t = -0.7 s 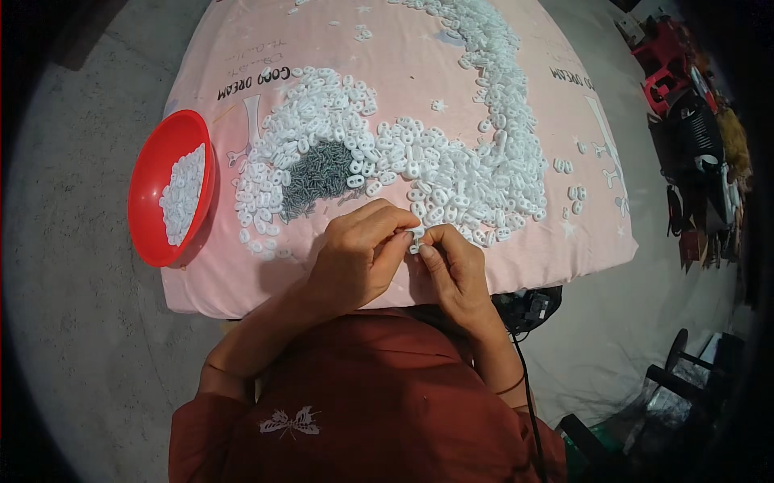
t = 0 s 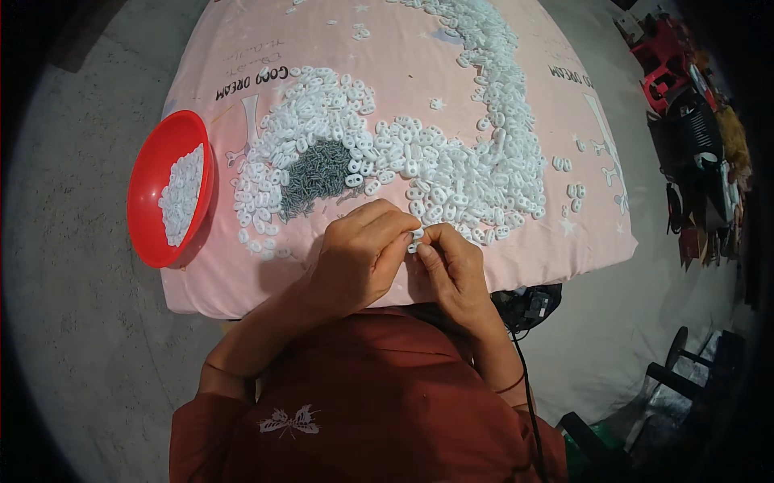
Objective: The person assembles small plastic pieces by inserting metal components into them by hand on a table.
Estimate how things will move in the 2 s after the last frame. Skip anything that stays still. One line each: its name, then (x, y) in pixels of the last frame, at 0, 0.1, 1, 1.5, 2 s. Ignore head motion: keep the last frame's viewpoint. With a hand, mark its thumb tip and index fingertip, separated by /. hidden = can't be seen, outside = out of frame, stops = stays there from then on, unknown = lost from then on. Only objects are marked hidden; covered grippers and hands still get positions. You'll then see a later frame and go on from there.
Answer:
white oval plastic piece: (414, 246) (413, 246) (419, 242) (424, 242) (428, 240)
left hand: (401, 236)/(412, 226) (401, 236)/(411, 226) (405, 233)/(410, 226) (396, 227)/(404, 217) (384, 223)/(391, 211)

